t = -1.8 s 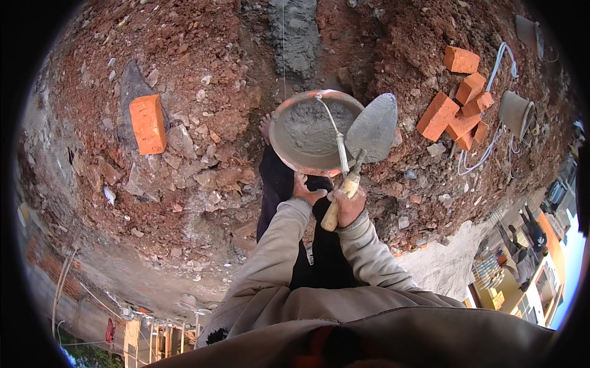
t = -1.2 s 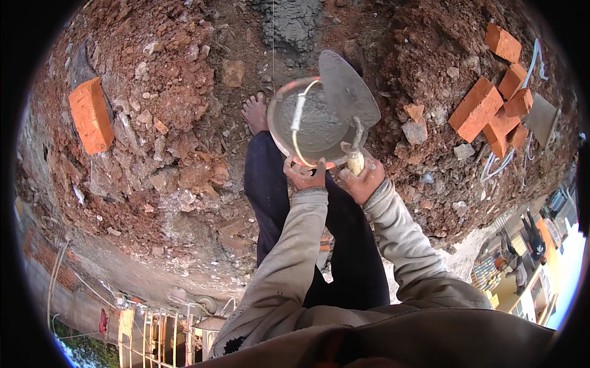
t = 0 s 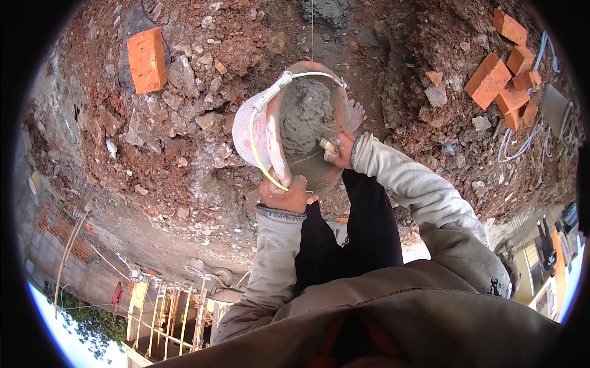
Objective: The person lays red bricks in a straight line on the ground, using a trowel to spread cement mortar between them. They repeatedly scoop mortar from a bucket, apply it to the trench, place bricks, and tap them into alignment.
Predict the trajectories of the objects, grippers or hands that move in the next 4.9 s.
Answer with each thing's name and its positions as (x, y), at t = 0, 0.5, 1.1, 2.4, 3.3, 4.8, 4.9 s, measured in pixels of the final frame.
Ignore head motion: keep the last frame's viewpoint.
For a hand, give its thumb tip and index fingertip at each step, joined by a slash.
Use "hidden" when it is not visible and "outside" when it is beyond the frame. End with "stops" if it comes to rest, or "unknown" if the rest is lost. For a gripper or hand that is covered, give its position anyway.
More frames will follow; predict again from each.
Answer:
mortar bucket with handle: (293, 129) (305, 117) (312, 112) (308, 116) (310, 107) (311, 101) (312, 101)
wooden-handled steel trowel: (318, 147) (319, 152) (367, 20) outside outside (358, 44) (357, 64)
left hand: (297, 180)/(289, 183) (289, 162)/(279, 160) (297, 162)/(291, 157) (297, 159)/(295, 152) (298, 150)/(293, 142) (302, 143)/(298, 142) (301, 143)/(297, 144)
right hand: (326, 161)/(324, 139) (353, 165)/(348, 136) (369, 49)/(377, 49) (326, 11)/(337, 9) outside (378, 80)/(383, 70) (385, 99)/(390, 86)

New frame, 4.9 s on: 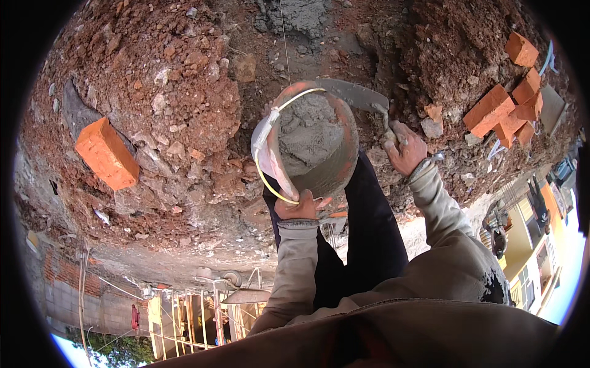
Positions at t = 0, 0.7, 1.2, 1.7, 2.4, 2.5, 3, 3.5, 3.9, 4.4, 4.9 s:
mortar bucket with handle: (307, 144) (318, 145) (311, 163) (306, 179) (308, 176) stops
wooden-handled steel trowel: (354, 95) (337, 180) (363, 139) (261, 22) outside (272, 2) outside (288, 5) outside (300, 20) (320, 21)
left hand: (302, 193)/(298, 196) (306, 194)/(299, 196) (305, 201)/(294, 198) (304, 219)/(293, 208) (308, 222)/(304, 213) (310, 221)/(306, 212) (314, 215)/(310, 208) (309, 218)/(305, 210) (304, 217)/(301, 210) (305, 220)/(299, 210) (303, 216)/(295, 205)
right hand: (386, 139)/(392, 121) (343, 197)/(341, 172) (388, 185)/(393, 164) (270, 50)/(266, 54) (317, 9)/(322, 0) (305, 13)/(308, 8) (294, 3)/outside (329, 12)/(327, 6) outside (334, 24)/(340, 12) (348, 33)/(356, 28)

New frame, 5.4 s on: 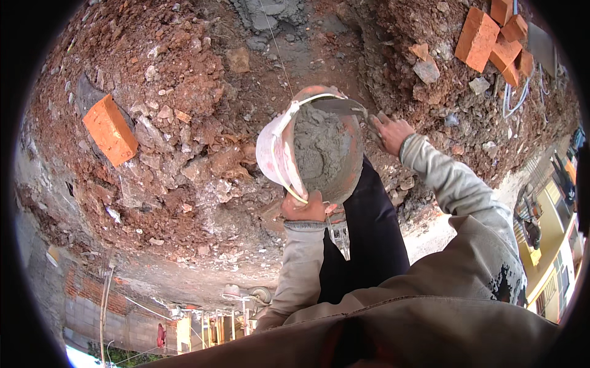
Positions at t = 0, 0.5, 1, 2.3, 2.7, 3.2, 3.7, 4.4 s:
mortar bucket with handle: (311, 147) (321, 135) (320, 151) (289, 190) (301, 182) (319, 167) (344, 158) (369, 175)
wooden-handled steel trowel: (338, 107) (332, 173) (343, 161) (285, 101) (322, 56) (320, 142) (330, 135) (368, 177)
left hand: (315, 194)/(308, 193) (314, 179)/(310, 178) (305, 189)/(296, 188) (286, 231)/(277, 226) (300, 224)/(291, 215) (319, 206)/(315, 208) (332, 202)/(329, 201) (351, 206)/(351, 203)
right hand: (377, 137)/(373, 117) (342, 190)/(332, 171) (376, 192)/(372, 170) (316, 125)/(306, 128) (343, 79)/(347, 69) (366, 165)/(352, 148) (371, 164)/(368, 145) (378, 220)/(381, 201)

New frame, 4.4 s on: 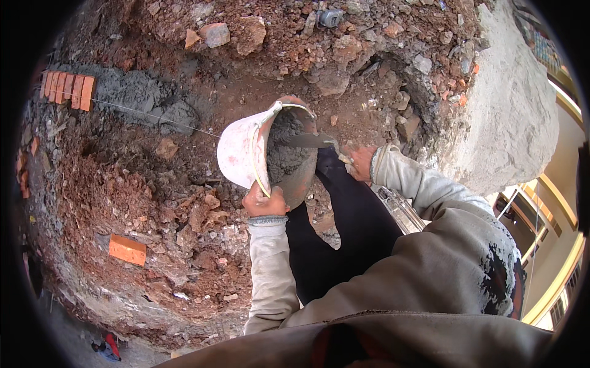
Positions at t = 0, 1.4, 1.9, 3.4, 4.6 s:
mortar bucket with handle: (268, 152) (375, 113) (385, 110) (385, 95) (385, 95)
wooden-handled steel trowel: (309, 141) (360, 119) (380, 111) (401, 105) (394, 140)
rough brown rock: (250, 34) (250, 34) (250, 34) (250, 34) (255, 20)
left hand: (275, 189)/(274, 186) (360, 104)/(357, 99) (375, 107)/(373, 101) (280, 176)/(271, 170) (247, 37)/(239, 44)
right hand: (354, 171)/(346, 150) (357, 135)/(357, 135) (375, 130)/(378, 125) (394, 151)/(396, 142) (392, 178)/(393, 175)

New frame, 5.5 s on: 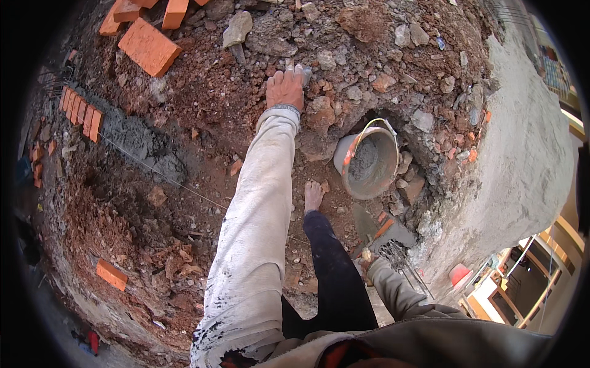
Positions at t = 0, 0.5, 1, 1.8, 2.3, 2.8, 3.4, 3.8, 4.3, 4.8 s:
wooden-handled steel trowel: (363, 224) (375, 231) (380, 226) (405, 238) (381, 191) (255, 85) (210, 105) (221, 123) (276, 115) (269, 132)
gray-blue tape measure: (301, 74) (321, 148) (360, 252) (386, 229) hidden hidden hidden hidden hidden hidden
left hand: (294, 91)/(295, 68) (325, 159)/(313, 144) (358, 264)/(361, 240) (232, 191)/(230, 181) (260, 171)/(253, 172) (180, 110)/(188, 126) (184, 112)/(192, 119) (203, 140)/(195, 140) (226, 148)/(218, 139) (217, 149)/(221, 146)
right hand: (355, 256)/(358, 256) (348, 259)/(349, 257) (358, 245)/(355, 243) (390, 230)/(388, 235) (373, 232)/(376, 225) (282, 134)/(285, 115) (246, 150)/(246, 128) (271, 165)/(268, 138) (300, 171)/(301, 143) (289, 186)/(292, 160)

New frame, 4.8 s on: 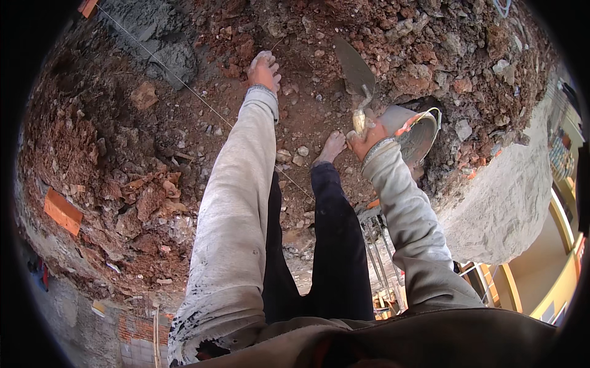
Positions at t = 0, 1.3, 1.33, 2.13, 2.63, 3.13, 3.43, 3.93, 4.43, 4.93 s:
wooden-handled steel trowel: (355, 66) (360, 1) (375, 11) (403, 123) (487, 108) (435, 97) (415, 71) outside outside outside
left hand: (262, 55)/(263, 53) (291, 7)/(283, 12) (298, 6)/(291, 10) (350, 78)/(318, 67) (463, 45)/(449, 22) (412, 64)/(398, 43) outside outside outside outside
right hand: (353, 137)/(367, 109) (396, 97)/(398, 71) (395, 97)/(399, 74) (399, 187)/(408, 164) (451, 162)/(461, 147) (401, 124)/(411, 121) (406, 134)/(417, 114) (350, 75)/(364, 55) (311, 42)/(329, 23) (325, 42)/(345, 25)

